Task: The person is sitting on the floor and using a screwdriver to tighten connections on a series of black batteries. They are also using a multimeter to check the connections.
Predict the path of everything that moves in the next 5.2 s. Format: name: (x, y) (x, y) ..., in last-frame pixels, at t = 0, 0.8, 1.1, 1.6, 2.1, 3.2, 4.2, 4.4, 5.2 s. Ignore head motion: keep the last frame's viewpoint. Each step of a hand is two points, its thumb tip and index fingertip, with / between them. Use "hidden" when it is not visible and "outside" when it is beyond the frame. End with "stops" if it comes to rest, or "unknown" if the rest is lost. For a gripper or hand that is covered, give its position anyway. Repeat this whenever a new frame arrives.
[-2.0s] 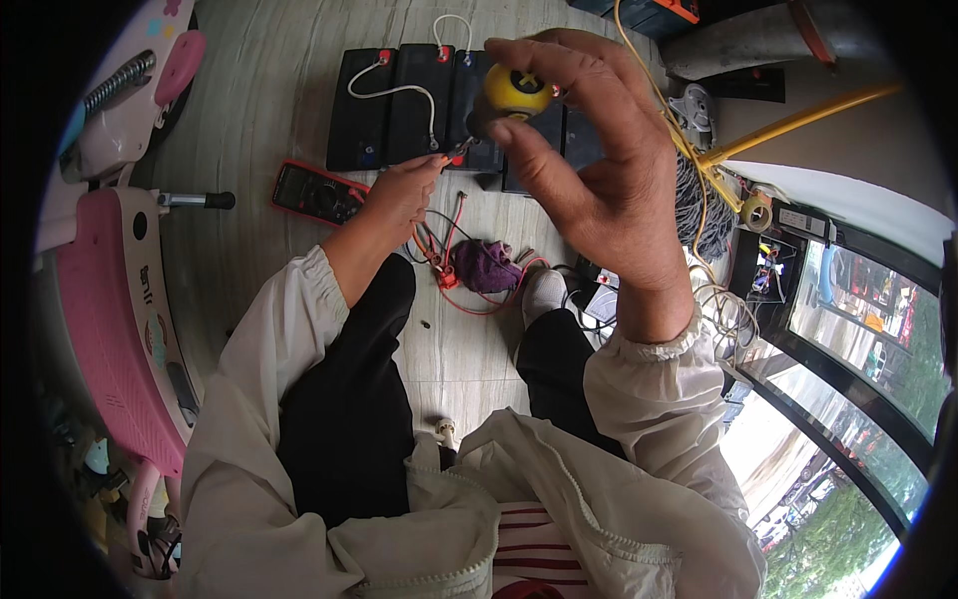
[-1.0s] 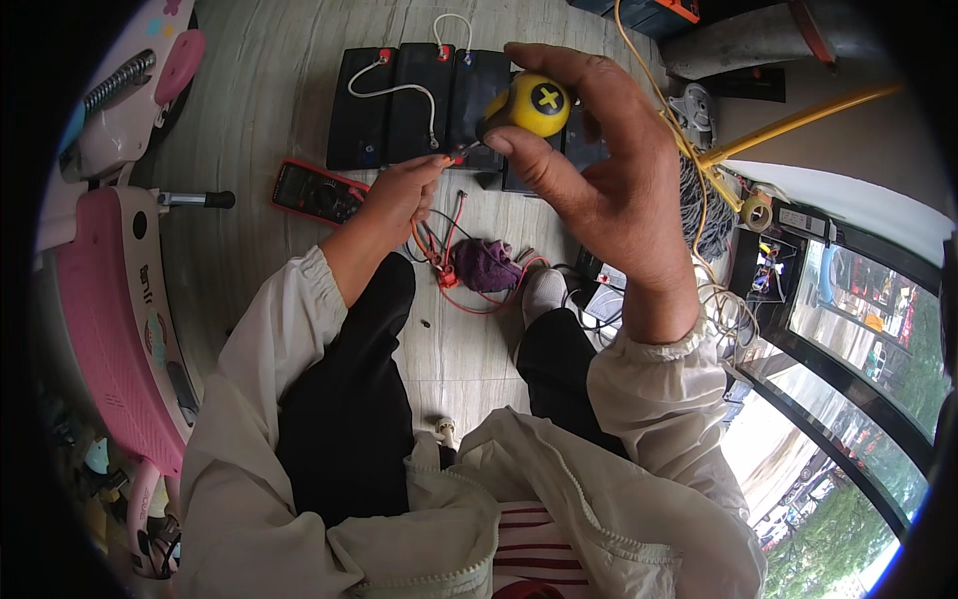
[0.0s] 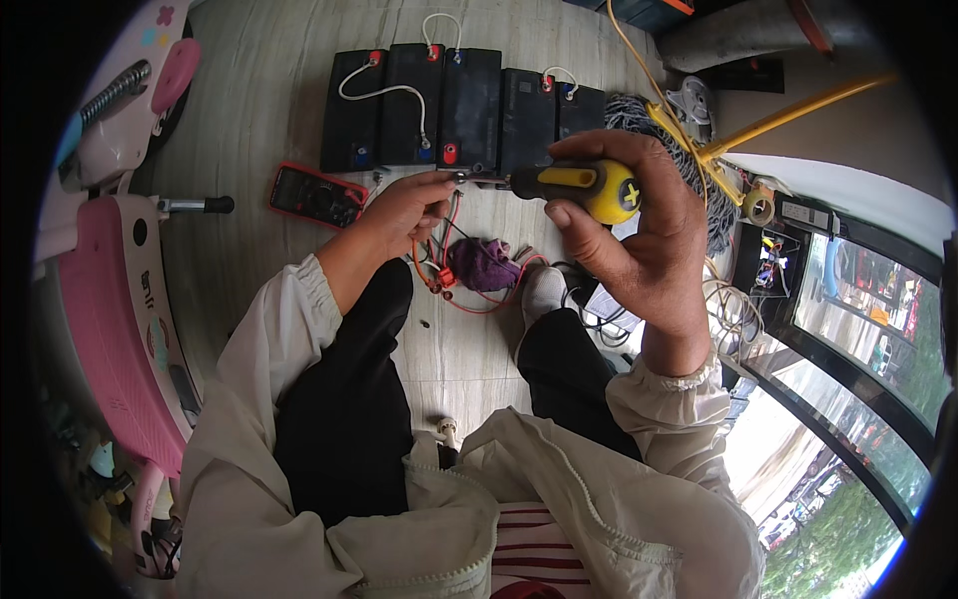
yellow and black screwdriver: (551, 183) (596, 198) (595, 205) (579, 222) (525, 259) (574, 211) (568, 202) (568, 202) (530, 134)
left hand: (450, 185)/(458, 183) (447, 180)/(443, 186) (451, 183)/(449, 187) (450, 183)/(453, 190) (443, 201)/(445, 207) (438, 212)/(437, 217) (433, 220)/(435, 220) (428, 222)/(429, 220) (403, 174)/(417, 136)
right hand: (544, 214)/(572, 148) (619, 215)/(643, 176) (610, 227)/(635, 185) (584, 258)/(611, 204) (530, 299)/(528, 248) (574, 250)/(580, 194) (568, 237)/(577, 187) (570, 236)/(579, 186) (534, 168)/(567, 113)

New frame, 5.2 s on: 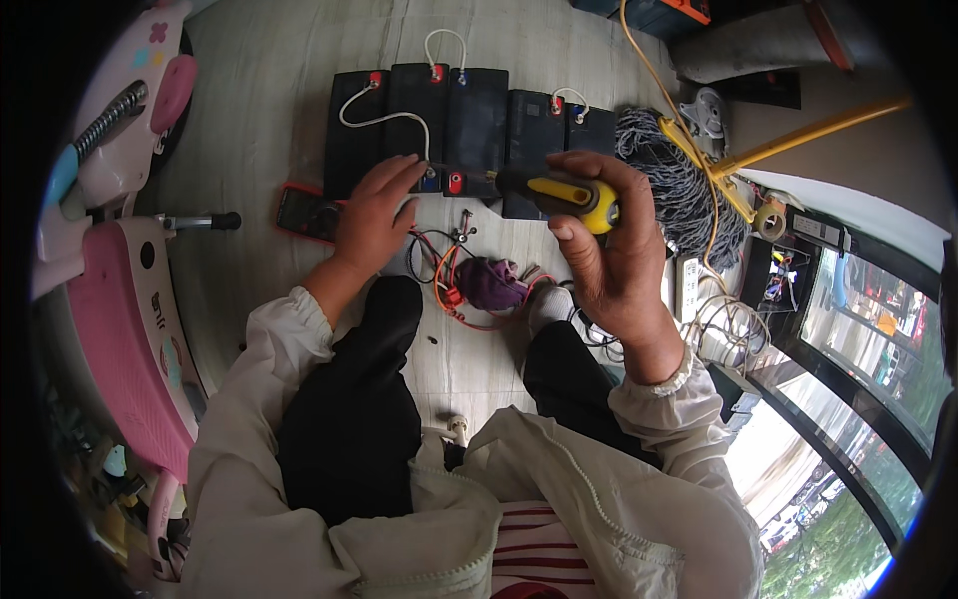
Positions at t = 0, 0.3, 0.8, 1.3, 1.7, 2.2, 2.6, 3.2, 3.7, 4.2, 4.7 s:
yellow and black screwdriver: (536, 187) (526, 193) (502, 178) (416, 117) (462, 126) (406, 148) (430, 151) (432, 165) (421, 156) (405, 156) (406, 157)
right hand: (539, 225)/(575, 165) (531, 231)/(571, 166) (515, 192)/(558, 148) (377, 85)/(455, 71) (448, 95)/(515, 80) (393, 152)/(427, 103) (432, 136)/(469, 99) (457, 176)/(418, 103) (455, 174)/(397, 80) (443, 166)/(386, 100) (422, 150)/(394, 78)

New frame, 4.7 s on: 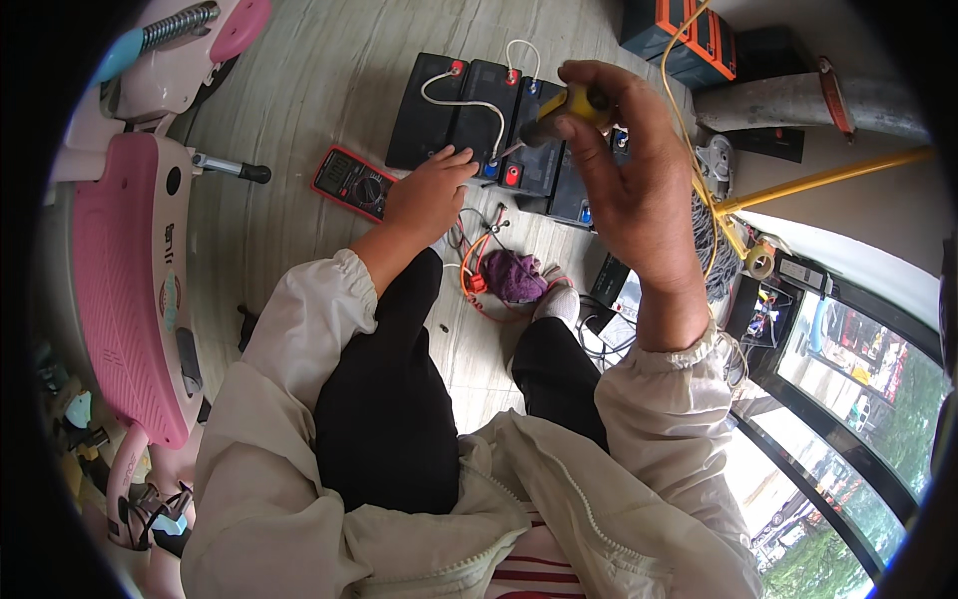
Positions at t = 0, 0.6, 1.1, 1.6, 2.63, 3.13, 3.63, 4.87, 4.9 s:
right hand: (557, 124)/(564, 63) (559, 123)/(561, 62) (564, 124)/(554, 67) (569, 123)/(567, 65) (550, 128)/(560, 61) (554, 136)/(538, 68) (560, 135)/(541, 64) (574, 153)/(546, 90) (570, 154)/(547, 89)

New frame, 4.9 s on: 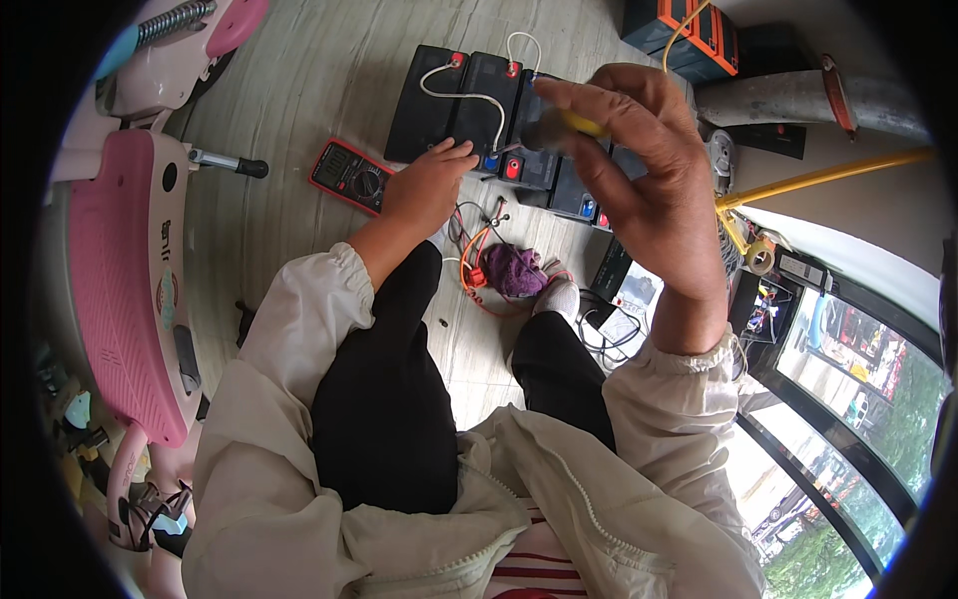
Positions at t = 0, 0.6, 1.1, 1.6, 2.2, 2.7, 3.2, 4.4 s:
right hand: (575, 147)/(552, 81) (564, 144)/(548, 65) (575, 138)/(568, 63) (560, 146)/(559, 76) (563, 140)/(553, 74) (557, 142)/(557, 74) (562, 134)/(557, 60) (559, 134)/(542, 65)

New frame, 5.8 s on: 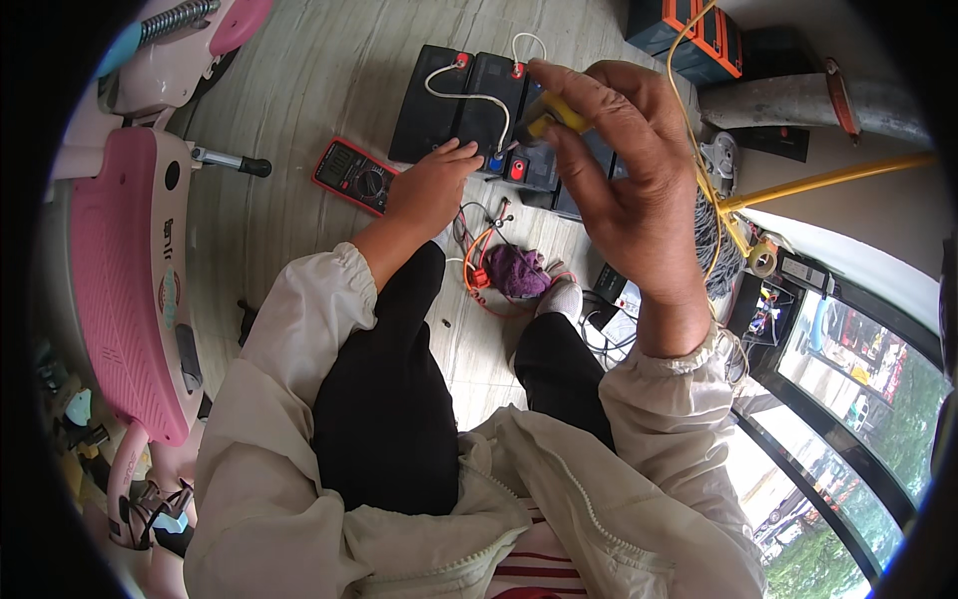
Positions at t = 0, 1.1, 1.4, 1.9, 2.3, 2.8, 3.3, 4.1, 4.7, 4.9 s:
yellow and black screwdriver: (537, 123) (543, 124) (543, 128) (552, 126) (546, 125) (546, 127) (550, 136) (552, 148) (569, 147) (573, 150)
right hand: (573, 136)/(541, 77) (567, 138)/(554, 81) (564, 145)/(558, 82) (567, 146)/(565, 77) (564, 148)/(553, 71) (567, 147)/(548, 68) (561, 153)/(555, 81) (553, 170)/(559, 108) (572, 170)/(585, 114) (581, 176)/(593, 120)

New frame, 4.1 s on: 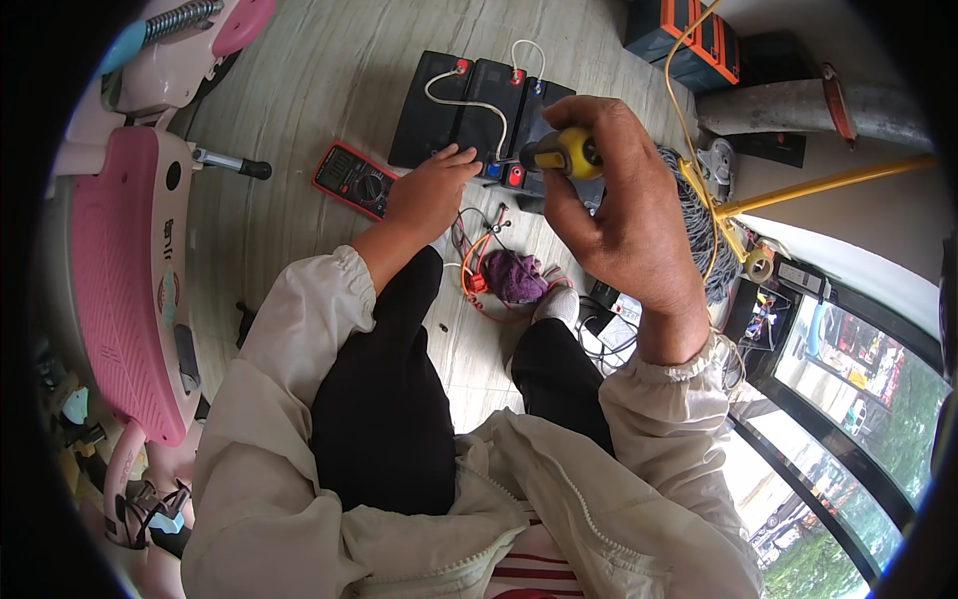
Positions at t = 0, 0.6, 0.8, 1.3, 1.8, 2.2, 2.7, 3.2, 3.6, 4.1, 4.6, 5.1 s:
yellow and black screwdriver: (549, 154) (566, 154) (570, 157) (572, 159) (568, 159) (569, 157) (562, 161) (569, 160) (563, 155) (575, 153) (597, 154) (620, 143)
long white jumper wire: (467, 102) (467, 102) (467, 102) (467, 102) (467, 102) (467, 102) (467, 102) (467, 102) (468, 103) (466, 104) (456, 116) (458, 119)
left hand: (459, 183)/(475, 164) (495, 166)/(502, 156) (496, 166)/(501, 156) (494, 164)/(500, 156) (495, 165)/(500, 154) (493, 164)/(501, 156) (492, 164)/(500, 156) (494, 164)/(502, 156) (495, 164)/(502, 159) (497, 167)/(501, 162) (489, 179)/(486, 172) (472, 186)/(467, 191)
right hand: (550, 177)/(557, 115) (569, 177)/(582, 121) (577, 182)/(590, 127) (584, 189)/(591, 131) (572, 184)/(587, 125) (577, 180)/(586, 125) (571, 183)/(583, 129) (575, 177)/(580, 118) (577, 176)/(589, 114) (593, 170)/(605, 110) (638, 149)/(653, 112) (636, 136)/(666, 114)

